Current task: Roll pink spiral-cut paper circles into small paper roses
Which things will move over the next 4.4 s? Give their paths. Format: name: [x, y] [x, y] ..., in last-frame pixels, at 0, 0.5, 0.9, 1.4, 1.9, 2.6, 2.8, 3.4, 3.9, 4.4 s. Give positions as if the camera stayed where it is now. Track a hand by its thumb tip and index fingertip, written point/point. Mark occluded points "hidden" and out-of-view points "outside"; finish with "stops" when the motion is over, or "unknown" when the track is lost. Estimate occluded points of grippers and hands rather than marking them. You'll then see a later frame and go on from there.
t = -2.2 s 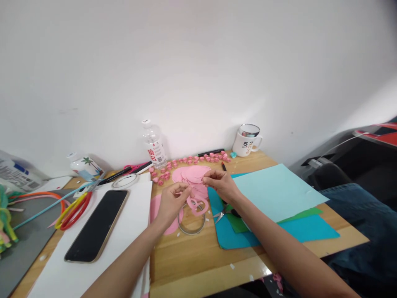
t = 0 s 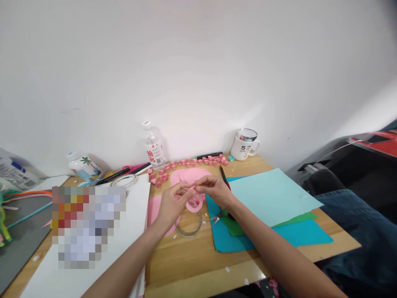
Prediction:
left hand: [193, 191]/[195, 186] [191, 192]/[193, 195] [191, 191]/[193, 193] [192, 191]/[193, 195] stops

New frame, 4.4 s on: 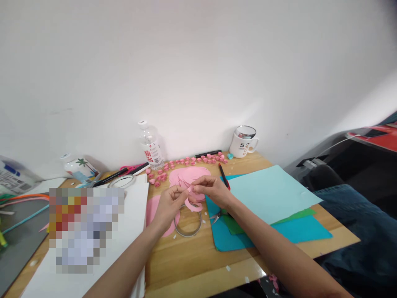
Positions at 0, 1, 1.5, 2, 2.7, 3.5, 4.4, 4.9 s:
left hand: [192, 192]/[192, 196] [197, 195]/[196, 205] [196, 196]/[198, 207] [195, 195]/[196, 205] [193, 191]/[194, 205] [196, 194]/[195, 205] [197, 195]/[194, 202] [195, 195]/[194, 201]

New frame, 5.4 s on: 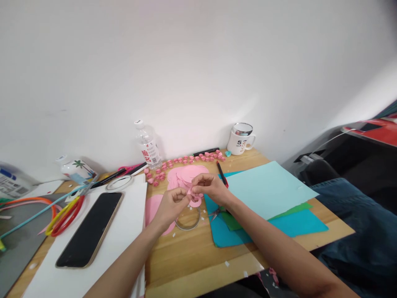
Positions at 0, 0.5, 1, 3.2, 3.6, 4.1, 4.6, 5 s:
pink spiral-cut paper: [193, 196] [192, 194] [192, 194] [188, 192] [185, 191] [187, 188] [188, 189] [185, 190]
right hand: [194, 191]/[194, 187] [195, 191]/[194, 187] [196, 193]/[195, 188] [189, 201]/[190, 193] [189, 201]/[190, 197] [192, 186]/[191, 185] [192, 189]/[188, 184] [192, 190]/[184, 190]

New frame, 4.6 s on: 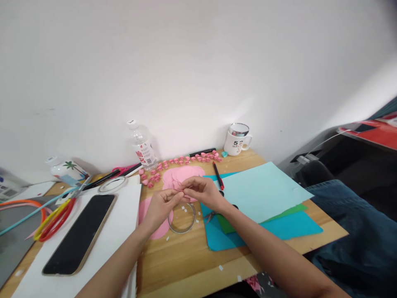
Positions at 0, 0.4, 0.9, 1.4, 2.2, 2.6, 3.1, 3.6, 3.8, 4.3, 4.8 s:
left hand: [185, 193]/[189, 196] [186, 198]/[184, 203] [189, 199]/[193, 199] [183, 192]/[186, 199] [185, 195]/[189, 199] [186, 195]/[188, 197] [185, 193]/[187, 196] [184, 196]/[185, 200] [184, 197]/[185, 202] [183, 196]/[185, 195] [184, 195]/[182, 195]
right hand: [185, 192]/[182, 187] [185, 193]/[177, 194] [178, 211]/[172, 200] [185, 197]/[181, 192] [186, 189]/[185, 186] [185, 190]/[184, 192] [187, 190]/[184, 192] [188, 193]/[184, 195] [188, 193]/[184, 195] [187, 194]/[188, 199] [186, 195]/[187, 199]

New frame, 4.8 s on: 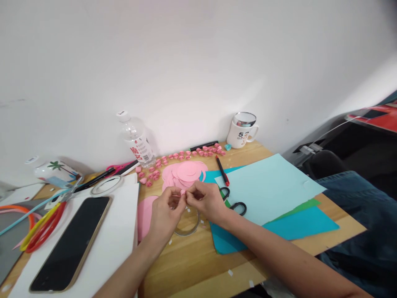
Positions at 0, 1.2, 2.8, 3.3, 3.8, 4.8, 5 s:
pink spiral-cut paper: [184, 192] [186, 190] [160, 183] [162, 181] [160, 182] [163, 184] [163, 184]
thin roll of white tape: [185, 219] [185, 219] [170, 199] [171, 198] [169, 199] [172, 202] [172, 201]
black-handled scissors: [226, 206] [226, 206] [222, 212] [223, 205] [190, 215] [195, 215] [196, 212]
left hand: [186, 196]/[184, 195] [186, 195]/[186, 187] [164, 186]/[161, 178] [165, 185]/[162, 177] [164, 186]/[160, 177] [167, 189]/[167, 181] [167, 188]/[166, 180]
right hand: [189, 195]/[190, 200] [189, 195]/[192, 199] [243, 211]/[222, 204] [234, 210]/[219, 193] [197, 229]/[189, 203] [205, 218]/[191, 201] [208, 216]/[191, 199]

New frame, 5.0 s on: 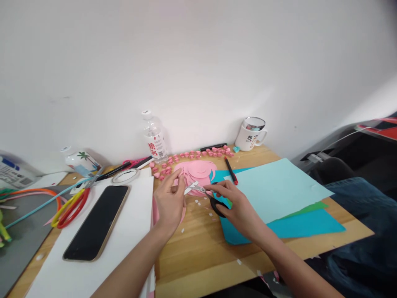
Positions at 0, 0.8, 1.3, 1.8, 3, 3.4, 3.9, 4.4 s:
pink spiral-cut paper: [181, 174] [183, 175] [185, 176] [190, 183] [192, 184] [192, 184] [193, 183] [198, 184]
thin roll of white tape: [188, 190] [188, 193] [188, 195] [188, 208] stops
black-handled scissors: [212, 198] [217, 193] [232, 197] [230, 209] [233, 206] stops
right hand: [220, 205]/[205, 189] [227, 196]/[210, 187] [243, 203]/[228, 191] [228, 200]/[224, 204] [218, 204]/[217, 206] [219, 204]/[218, 207] [219, 204]/[221, 209] [218, 189]/[223, 198]

